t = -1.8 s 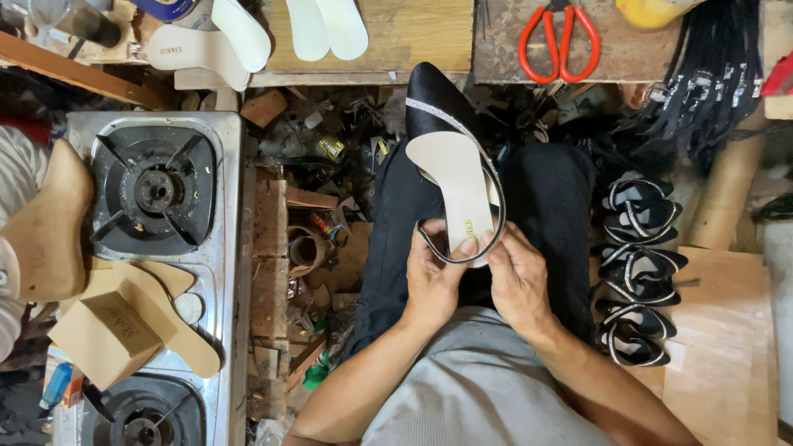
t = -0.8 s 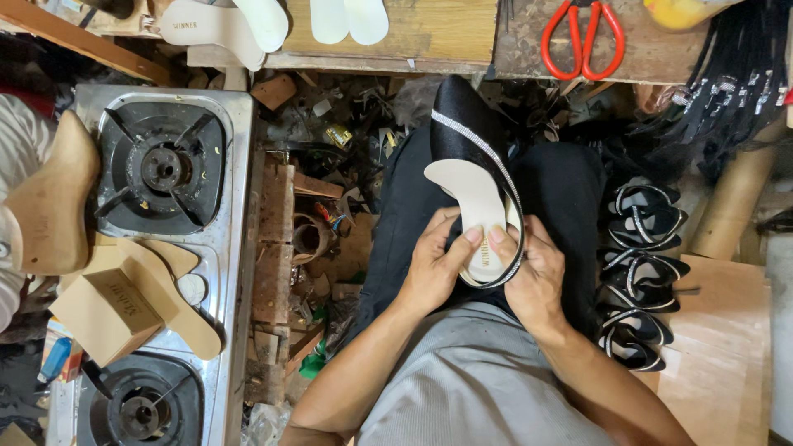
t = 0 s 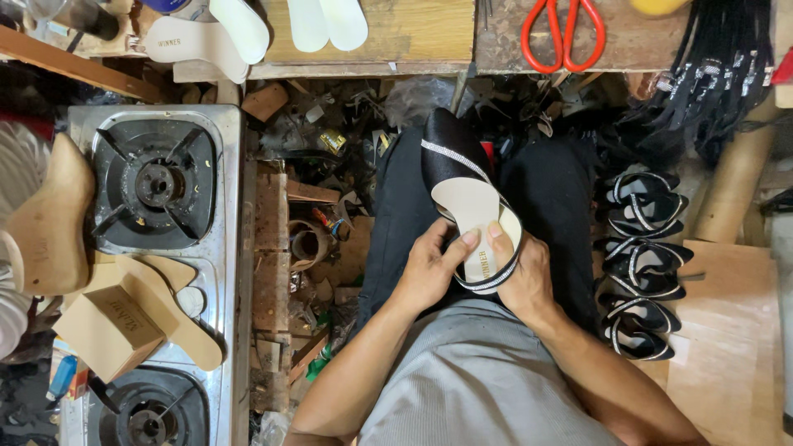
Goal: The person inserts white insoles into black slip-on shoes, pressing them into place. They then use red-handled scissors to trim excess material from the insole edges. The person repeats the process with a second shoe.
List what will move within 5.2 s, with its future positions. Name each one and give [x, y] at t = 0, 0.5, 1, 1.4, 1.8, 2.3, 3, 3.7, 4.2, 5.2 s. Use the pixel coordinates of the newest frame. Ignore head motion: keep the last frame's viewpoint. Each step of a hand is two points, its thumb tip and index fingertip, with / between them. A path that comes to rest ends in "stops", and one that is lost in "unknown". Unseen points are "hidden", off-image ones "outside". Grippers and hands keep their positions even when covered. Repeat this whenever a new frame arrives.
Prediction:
black pointed shoe with rhinestone strap: [468, 198] [460, 204] [450, 213] [449, 215] [435, 209] [431, 204] [447, 214] [420, 203] [403, 208] [407, 210]
white insole with gold lettering: [475, 225] [465, 237] [460, 247] [461, 247] [454, 233] [455, 227] [468, 243] [436, 223] [433, 227] [443, 232]
left hand: [472, 234]/[475, 225] [458, 230]/[465, 230] [455, 239]/[457, 240] [454, 240]/[455, 239] [454, 233]/[452, 222] [459, 225]/[455, 213] [470, 243]/[470, 231] [437, 224]/[437, 216] [433, 224]/[430, 217] [444, 230]/[444, 220]
right hand: [495, 225]/[487, 227] [484, 242]/[480, 234] [500, 249]/[490, 219] [496, 258]/[493, 233] [491, 278]/[494, 262] [497, 261]/[502, 249] [488, 253]/[488, 242] [493, 269]/[495, 251] [484, 271]/[489, 238] [491, 261]/[495, 237]

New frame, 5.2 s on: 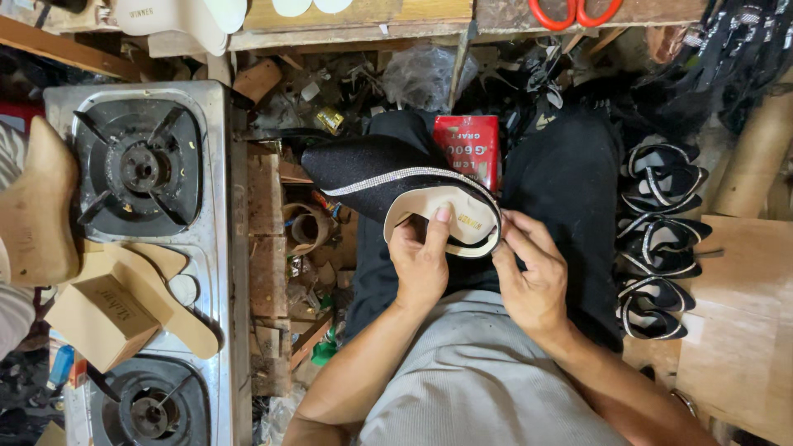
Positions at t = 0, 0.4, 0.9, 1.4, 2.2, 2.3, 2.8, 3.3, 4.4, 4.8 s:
black pointed shoe with rhinestone strap: [405, 190] [417, 193] [408, 184] [409, 184] [414, 187] [417, 185] [444, 190] [472, 210] [469, 223] [474, 224]
white insole with gold lettering: [444, 212] [454, 215] [444, 205] [444, 207] [441, 214] [444, 213] [466, 219] [481, 245] [475, 255] [479, 257]
left hand: [445, 210]/[444, 199] [453, 214]/[453, 205] [444, 203]/[447, 196] [445, 206]/[449, 197] [442, 212]/[442, 199] [445, 213]/[444, 199] [466, 220]/[466, 207] [472, 234]/[471, 221] [460, 220]/[451, 209] [464, 219]/[456, 209]
right hand: [496, 241]/[500, 216] [502, 225]/[503, 220] [489, 233]/[501, 224] [487, 226]/[499, 218] [500, 241]/[506, 221] [501, 241]/[501, 220] [495, 234]/[487, 234] [483, 226]/[492, 203] [482, 230]/[497, 203] [489, 217]/[498, 204]

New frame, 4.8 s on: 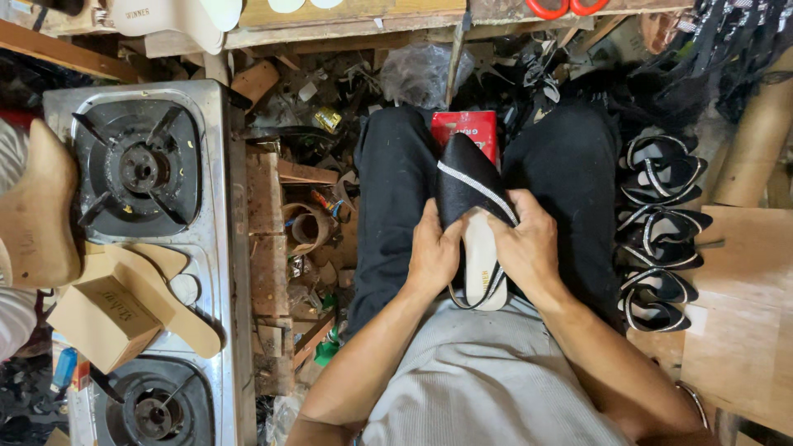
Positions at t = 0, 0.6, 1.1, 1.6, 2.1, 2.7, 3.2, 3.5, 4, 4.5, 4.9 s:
black pointed shoe with rhinestone strap: [473, 218] [445, 214] [446, 217] [459, 224] [464, 233] [459, 233] [462, 235] [463, 230] [457, 220] [457, 220] [451, 215]
white insole with gold lettering: [480, 250] [459, 247] [467, 246] [480, 253] [486, 259] [484, 259] [487, 263] [486, 258] [482, 252] [478, 254] [472, 249]
left hand: [463, 213]/[455, 203] [437, 212]/[432, 198] [441, 207]/[426, 199] [465, 227]/[438, 207] [467, 233]/[442, 213] [462, 231]/[438, 213] [465, 234]/[439, 208] [461, 230]/[439, 208] [460, 221]/[439, 201] [460, 224]/[439, 205] [454, 217]/[433, 201]
right hand: [488, 210]/[497, 197] [506, 238]/[491, 217] [473, 265]/[472, 228] [479, 246]/[483, 235] [493, 238]/[495, 235] [496, 243]/[497, 240] [487, 244]/[489, 237] [505, 243]/[491, 236] [504, 240]/[495, 234] [495, 241]/[492, 237] [495, 249]/[492, 241]

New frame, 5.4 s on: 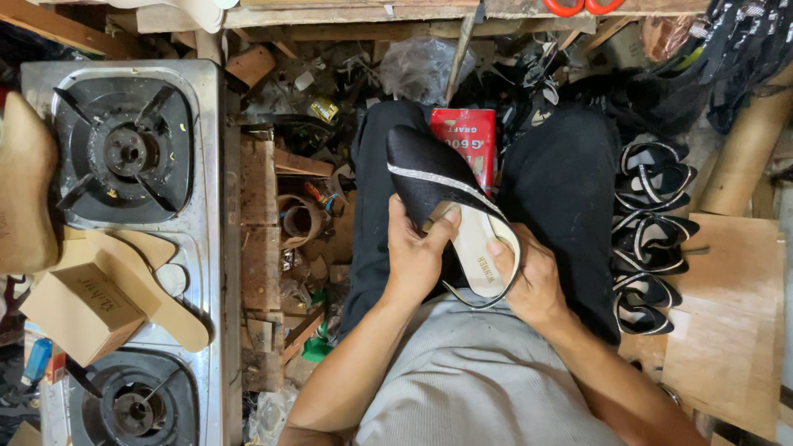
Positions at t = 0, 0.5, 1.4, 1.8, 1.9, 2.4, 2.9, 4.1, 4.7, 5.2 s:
black pointed shoe with rhinestone strap: [449, 208] [435, 208] [461, 276] [480, 261] [482, 258] [473, 259] [490, 240] [471, 246] [500, 263] [539, 206]
white insole with gold lettering: [472, 244] [464, 239] [484, 265] [501, 237] [501, 234] [484, 243] [487, 220] [453, 222] [475, 268] [525, 244]
left hand: [456, 213]/[434, 193] [440, 207]/[415, 187] [473, 259]/[484, 246] [466, 215]/[484, 199] [470, 222]/[483, 184] [504, 209]/[511, 166] [468, 185]/[476, 157] [431, 186]/[440, 178] [443, 269]/[446, 255] [487, 282]/[497, 254]
right hand: [496, 243]/[490, 232] [496, 248]/[482, 239] [516, 217]/[503, 222] [524, 217]/[518, 176] [525, 217]/[525, 177] [525, 194]/[513, 179] [535, 213]/[538, 204] [481, 230]/[482, 205] [559, 219]/[556, 207] [605, 191]/[579, 126]

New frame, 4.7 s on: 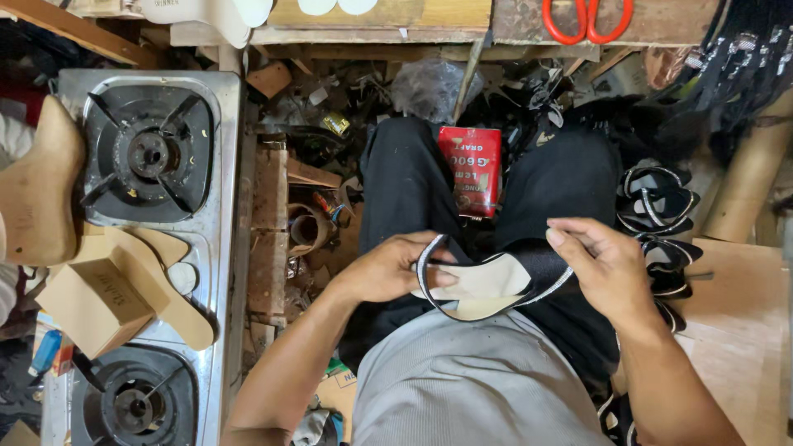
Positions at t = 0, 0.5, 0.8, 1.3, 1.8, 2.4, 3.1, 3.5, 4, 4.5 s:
black pointed shoe with rhinestone strap: [502, 276] [540, 221] [542, 221] [536, 229] [508, 236] [472, 226] [477, 240] [461, 241] [455, 236] [449, 241]
white insole with gold lettering: [477, 280] [527, 258] [524, 260] [516, 266] [492, 272] [472, 261] [484, 273] [467, 276] [470, 263] [461, 269]
left hand: [446, 280]/[449, 267] [488, 294]/[499, 268] [494, 285]/[502, 274] [462, 267]/[482, 243] [492, 235]/[497, 230] [462, 214]/[450, 200] [472, 234]/[452, 209] [421, 212]/[437, 175] [407, 198]/[423, 164] [391, 203]/[419, 166]
right hand: [561, 235]/[557, 225] [604, 208]/[580, 146] [585, 197]/[543, 160] [579, 206]/[542, 179] [537, 212]/[509, 192] [500, 218]/[491, 185] [490, 232]/[494, 217] [493, 270]/[474, 236] [478, 271]/[472, 258] [486, 271]/[480, 244]

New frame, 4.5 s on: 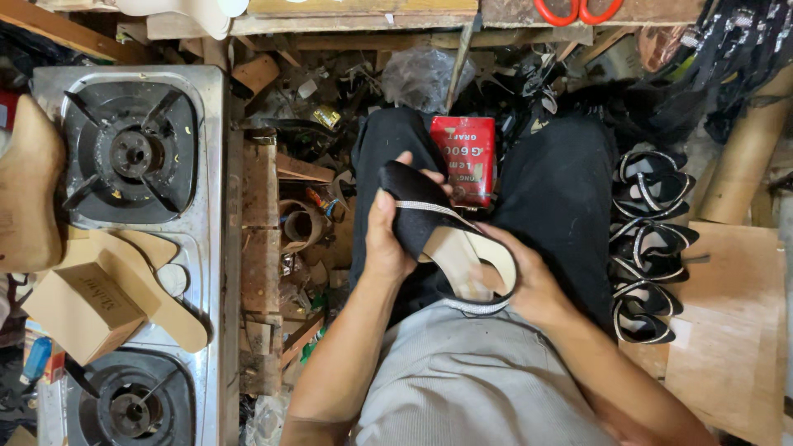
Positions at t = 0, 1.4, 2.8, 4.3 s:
black pointed shoe with rhinestone strap: [444, 233] [439, 246] [440, 240] [420, 173]
white insole with gold lettering: [457, 260] [456, 276] [460, 270] [441, 208]
left hand: [383, 195]/[411, 156] [392, 208]/[418, 177] [370, 192]/[414, 160] [403, 186]/[451, 176]
right hand: [482, 262]/[475, 234] [464, 254]/[469, 255] [480, 257]/[475, 254] [482, 235]/[474, 216]

